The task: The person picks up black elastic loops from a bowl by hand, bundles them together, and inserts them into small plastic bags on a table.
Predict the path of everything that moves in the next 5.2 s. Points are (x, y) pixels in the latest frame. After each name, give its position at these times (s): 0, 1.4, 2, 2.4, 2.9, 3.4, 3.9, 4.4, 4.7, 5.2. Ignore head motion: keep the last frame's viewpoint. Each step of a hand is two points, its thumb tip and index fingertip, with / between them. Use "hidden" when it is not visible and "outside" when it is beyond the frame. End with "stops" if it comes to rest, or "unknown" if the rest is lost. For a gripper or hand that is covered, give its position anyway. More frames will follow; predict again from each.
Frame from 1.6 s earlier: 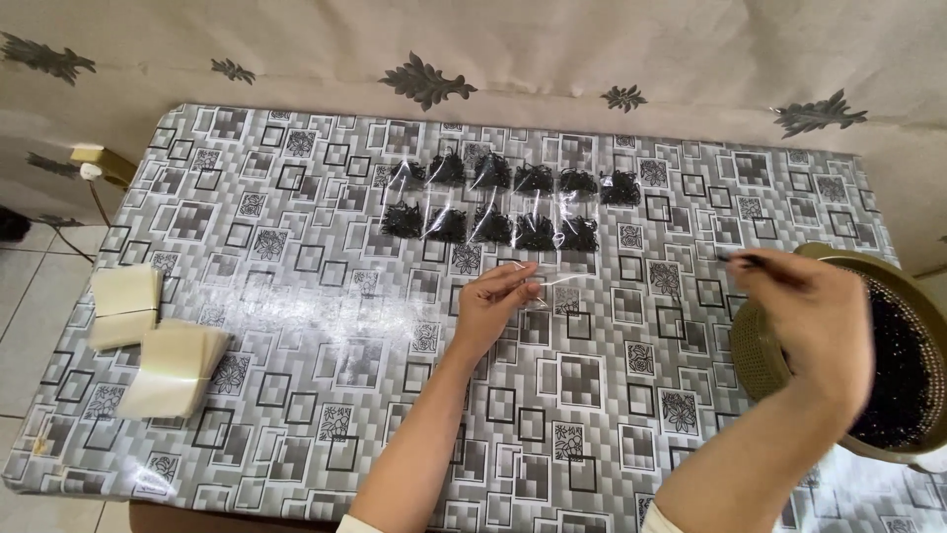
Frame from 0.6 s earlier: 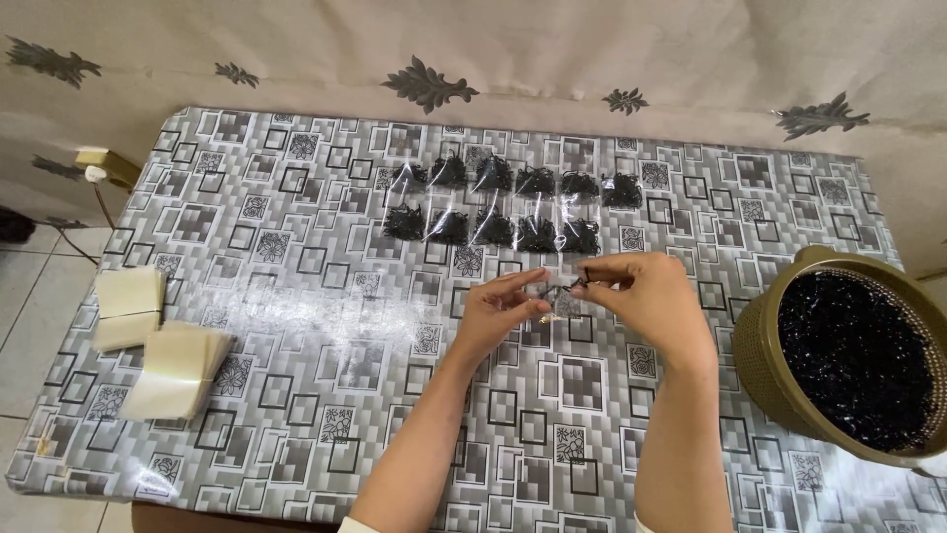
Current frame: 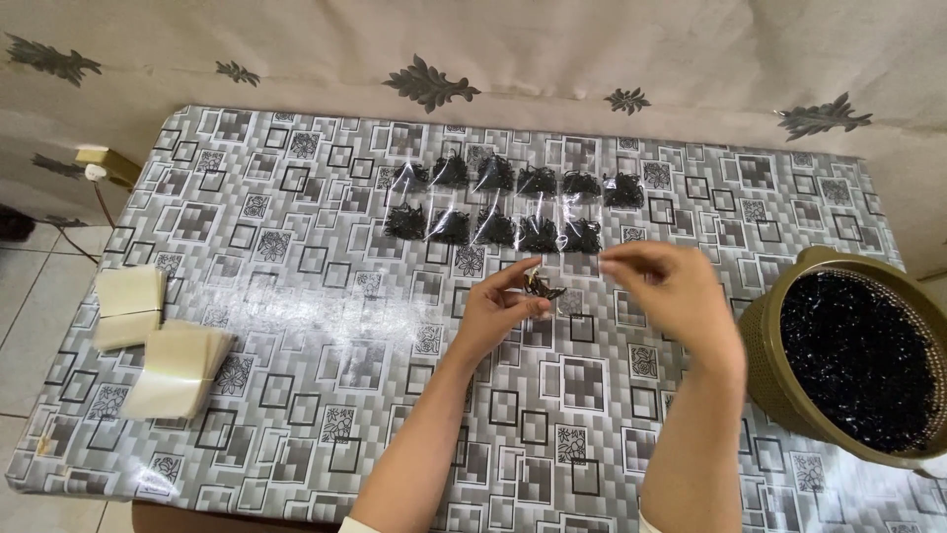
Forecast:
left hand: (552, 310)/(538, 261) (551, 306)/(539, 261) (550, 311)/(534, 254) (549, 307)/(526, 243) (523, 275)/(539, 256) (524, 275)/(541, 258) (529, 279)/(542, 249) (563, 331)/(549, 258) (561, 320)/(554, 262) (558, 316)/(547, 261)
right hand: (607, 276)/(597, 261) (602, 266)/(584, 261) (617, 234)/(586, 269) (578, 238)/(555, 302) (575, 244)/(552, 303) (568, 244)/(544, 306) (570, 243)/(542, 298) (569, 239)/(548, 284) (640, 259)/(617, 265) (782, 333)/(804, 321)

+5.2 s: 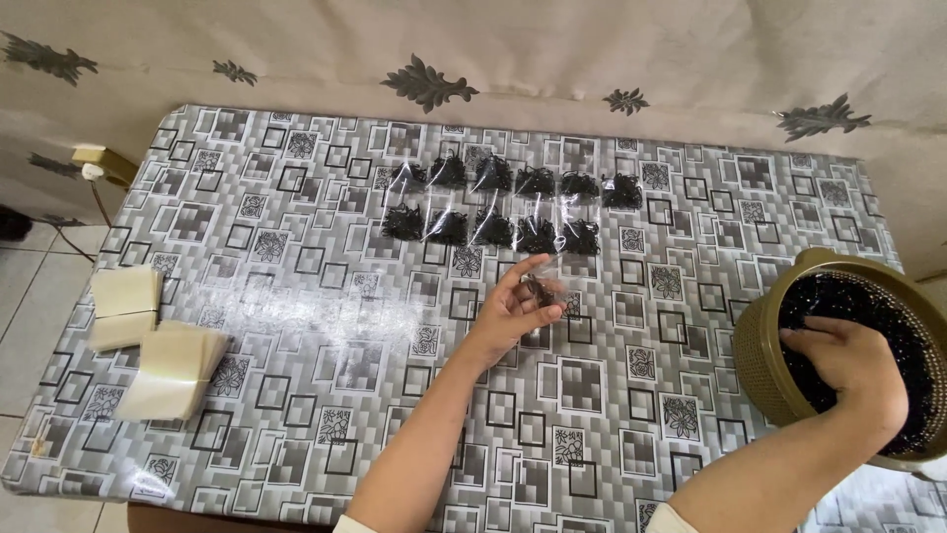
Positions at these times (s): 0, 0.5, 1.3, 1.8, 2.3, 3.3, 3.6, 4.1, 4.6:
small clear plastic bag: (545, 290) (544, 291) (542, 290) (550, 295) (549, 294) (557, 293) (558, 294) (553, 289) (517, 258)
bunch of black elastic loops: hidden hidden (867, 305) (596, 264) (600, 249) (592, 280) (575, 288) (559, 287) (516, 259)
left hand: (559, 316)/(548, 260) (558, 316)/(547, 260) (557, 315)/(547, 261) (563, 328)/(548, 262) (563, 324)/(548, 260) (567, 332)/(558, 266) (566, 332)/(557, 264) (560, 319)/(547, 255) (530, 289)/(511, 246)
right hand: (784, 334)/(805, 321) (812, 322)/(818, 310) (865, 311)/(870, 290) (615, 269)/(611, 252) (614, 249)/(606, 235) (600, 281)/(587, 257) (617, 280)/(589, 260) (617, 273)/(601, 255) (580, 350)/(580, 313)

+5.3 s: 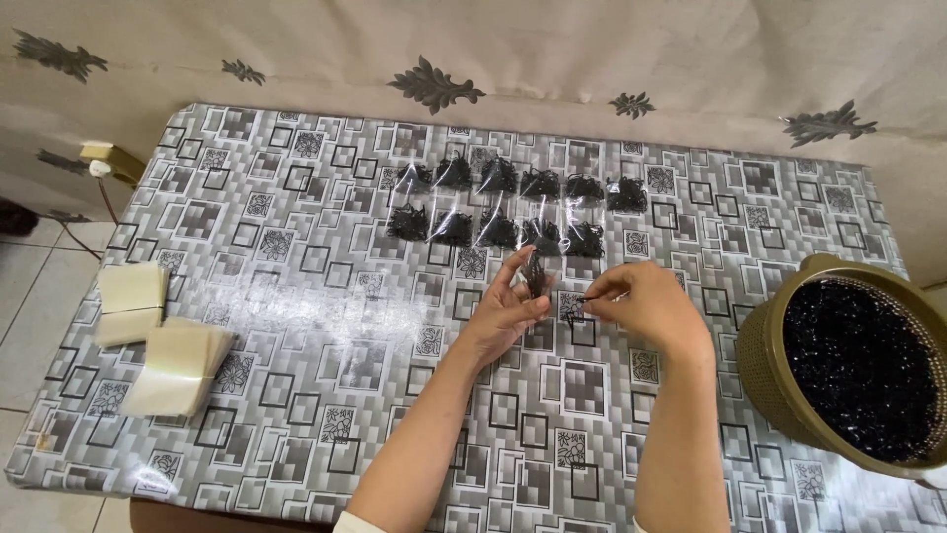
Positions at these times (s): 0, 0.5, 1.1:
small clear plastic bag: (536, 272) (543, 283) (551, 290)
bunch of black elastic loops: (536, 272) (541, 281) (551, 289)
single black elastic loop: (579, 303) (568, 302) (570, 282)
left hand: (550, 305)/(532, 248) (558, 315)/(541, 254) (563, 329)/(550, 260)
right hand: (594, 309)/(585, 299) (576, 312)/(571, 304) (589, 289)/(579, 274)

